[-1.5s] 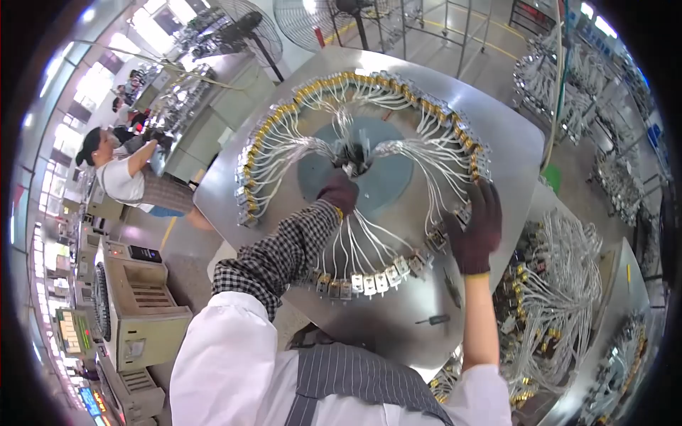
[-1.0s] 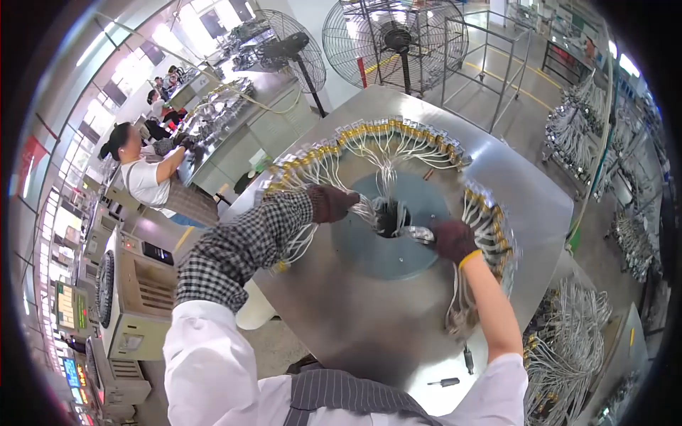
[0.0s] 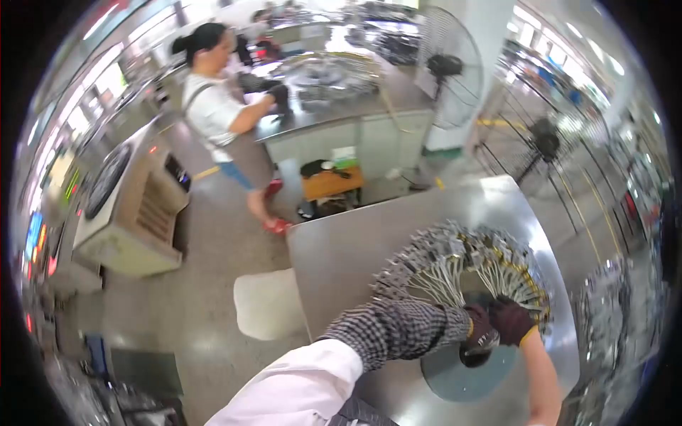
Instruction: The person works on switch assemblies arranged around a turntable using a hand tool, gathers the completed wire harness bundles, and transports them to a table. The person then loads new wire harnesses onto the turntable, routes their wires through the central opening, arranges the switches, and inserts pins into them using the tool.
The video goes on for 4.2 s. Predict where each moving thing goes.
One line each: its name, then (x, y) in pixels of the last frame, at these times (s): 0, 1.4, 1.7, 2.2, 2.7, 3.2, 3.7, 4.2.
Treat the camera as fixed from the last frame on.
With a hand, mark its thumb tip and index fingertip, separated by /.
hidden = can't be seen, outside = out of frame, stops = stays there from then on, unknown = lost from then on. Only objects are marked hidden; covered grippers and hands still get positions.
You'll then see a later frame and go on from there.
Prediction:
large bunch of wired switch assemblies: (464, 282) hidden (147, 416) outside hidden hidden hidden hidden

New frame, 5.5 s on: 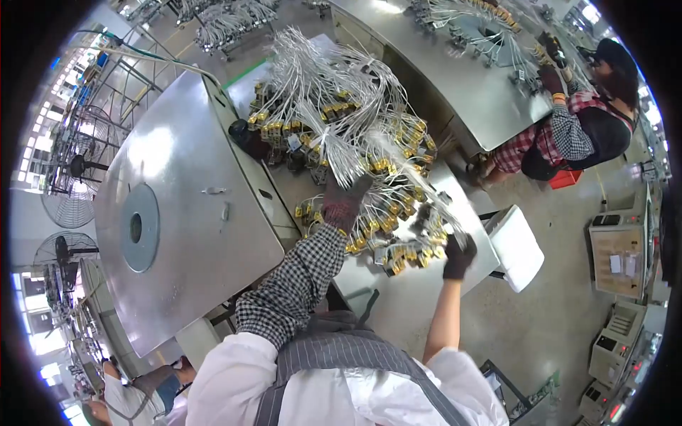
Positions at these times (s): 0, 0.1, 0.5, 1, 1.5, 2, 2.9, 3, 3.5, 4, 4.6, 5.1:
silver wire bundle with yellow switches: (424, 229) (447, 254) (474, 339) (465, 332) (475, 360) outside (115, 293) (107, 288) (137, 264) (109, 271) (126, 268) (137, 272)
silver wire bundle with yellow switches: (357, 192) (361, 194) (369, 202) (371, 206) (348, 267) (109, 320) (89, 294) (86, 295) (103, 260) stops
left hand: (351, 176)/(343, 161) (358, 178)/(347, 165) (393, 239)/(368, 205) (390, 234)/(385, 202) (323, 314)/(329, 317) (68, 357)/(90, 356) (97, 285)/(100, 276) (97, 297)/(101, 293) (129, 243)/(132, 239) (141, 309)/(133, 289) (162, 322)/(148, 303) (168, 329)/(156, 307)
right hand: (449, 237)/(455, 234) (474, 269)/(480, 266) (496, 343)/(499, 342) (494, 347)/(492, 345) (508, 368)/(503, 367) (458, 413)/(451, 410) (104, 256)/(109, 245) (106, 256)/(111, 246) (118, 238)/(126, 231) (122, 295)/(112, 276) (159, 313)/(139, 295) (162, 317)/(150, 306)

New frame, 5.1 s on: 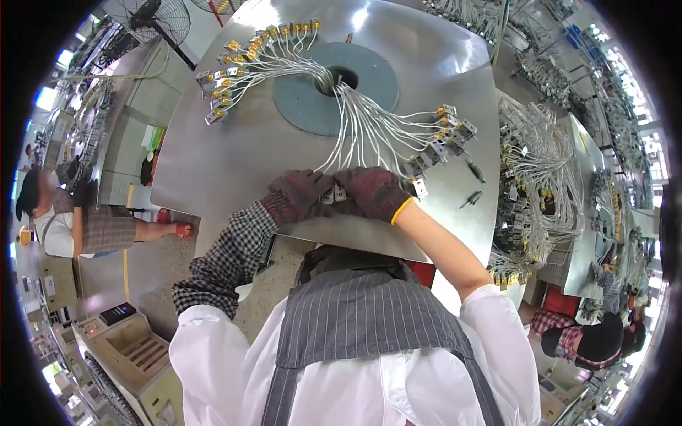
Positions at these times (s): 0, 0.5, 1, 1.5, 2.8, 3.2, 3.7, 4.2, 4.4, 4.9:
silver wire bundle with yellow switches: (373, 133) (368, 138) (343, 139) (337, 135) (305, 142) (289, 137) (254, 110) stops
silver wire bundle with yellow switches: hidden hidden hidden hidden hidden hidden (523, 236) (539, 305) (568, 309) (499, 154)
left hand: (327, 213)/(327, 177) (408, 214)/(391, 184) (366, 218)/(355, 189) (393, 217)/(384, 176) (362, 218)/(355, 179) (319, 215)/(321, 180) (389, 166)/(397, 139) (357, 154)/(351, 144) (358, 152)/(357, 142) (287, 180)/(290, 165)
right hand: (349, 200)/(341, 175) (407, 180)/(410, 160) (373, 213)/(368, 179) (446, 146)/(461, 113) (391, 209)/(383, 175) (341, 206)/(341, 175) (539, 231)/(549, 240) (571, 302)/(570, 306) (603, 303)/(605, 304) (473, 68)/(503, 74)

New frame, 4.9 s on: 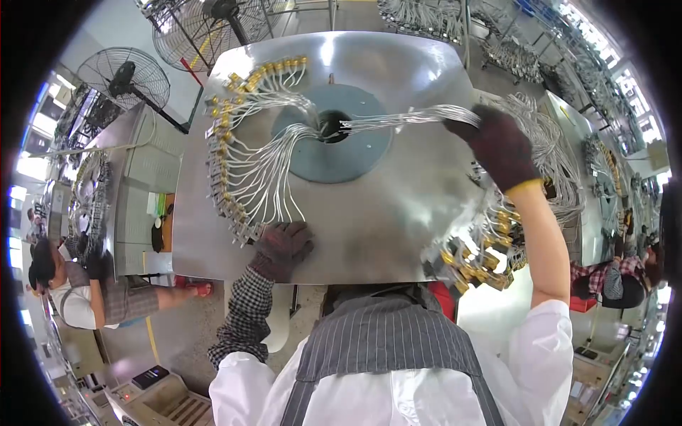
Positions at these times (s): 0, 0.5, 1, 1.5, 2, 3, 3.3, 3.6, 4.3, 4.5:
silver wire bundle with yellow switches: (485, 197) (375, 203) (362, 188) (377, 188) (370, 190) (363, 199) (350, 201) (349, 198) (345, 204) (344, 205)
left hand: (308, 247)/(307, 232) (295, 260)/(294, 230) (344, 258)/(340, 223) (342, 268)/(339, 238) (338, 273)/(334, 232) (406, 276)/(381, 236) (372, 275)/(352, 239) (375, 271)/(358, 234) (383, 273)/(362, 243) (379, 272)/(359, 245)
right hand: (451, 125)/(478, 115) (323, 142)/(334, 140) (341, 276)/(342, 241) (359, 265)/(363, 242) (361, 271)/(356, 239) (411, 236)/(409, 210) (396, 256)/(391, 230) (385, 258)/(380, 237) (401, 254)/(391, 226) (390, 260)/(376, 234)

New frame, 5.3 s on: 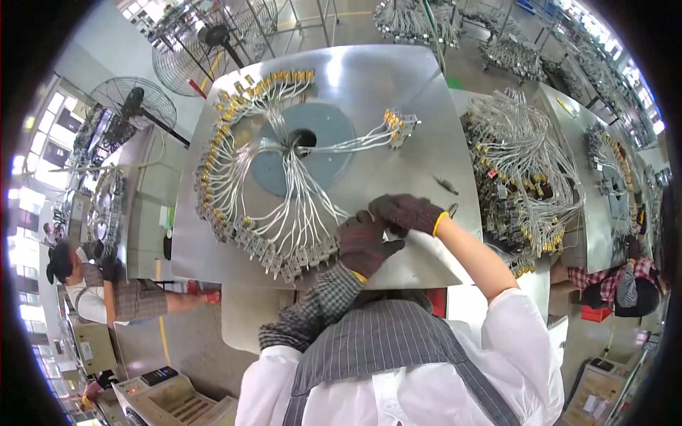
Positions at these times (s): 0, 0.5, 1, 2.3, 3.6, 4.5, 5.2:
silver wire bundle with yellow switches: (304, 213) (298, 205) (290, 210) (238, 191) stops
silver wire bundle with yellow switches: hidden hidden hidden (546, 287) (345, 184) (338, 175) (335, 180)
left hand: (398, 245)/(374, 216) (382, 235)/(360, 218) (349, 264)/(335, 238) (348, 237)/(345, 223) (279, 251)/(279, 225) (296, 257)/(295, 223) (306, 269)/(299, 233)
right hand: (383, 204)/(382, 186) (375, 138)/(374, 119) (356, 263)/(340, 238) (558, 290)/(569, 290) (296, 124)/(304, 118) (336, 253)/(329, 224) (338, 256)/(336, 220)

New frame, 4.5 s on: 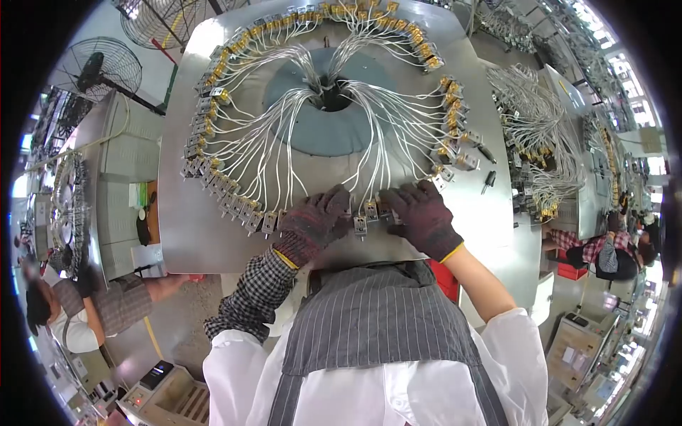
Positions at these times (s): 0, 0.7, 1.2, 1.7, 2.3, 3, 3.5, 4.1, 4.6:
silver wire bundle with yellow switches: (396, 133) (390, 138) (373, 138) (379, 151) (370, 142) (369, 151) (358, 146) (355, 162) (359, 162)
left hand: (345, 230)/(337, 189) (358, 243)/(345, 201) (354, 234)/(344, 201) (421, 221)/(406, 193) (428, 215)/(411, 187) (435, 213)/(409, 182) (414, 229)/(392, 202) (440, 204)/(416, 178) (423, 216)/(398, 192)
right hand: (393, 222)/(387, 189) (394, 225)/(393, 184) (374, 235)/(363, 196) (416, 234)/(430, 182) (428, 193)/(425, 174) (448, 157)/(449, 130) (431, 110)/(435, 93) (435, 191)/(422, 162) (440, 194)/(422, 169)

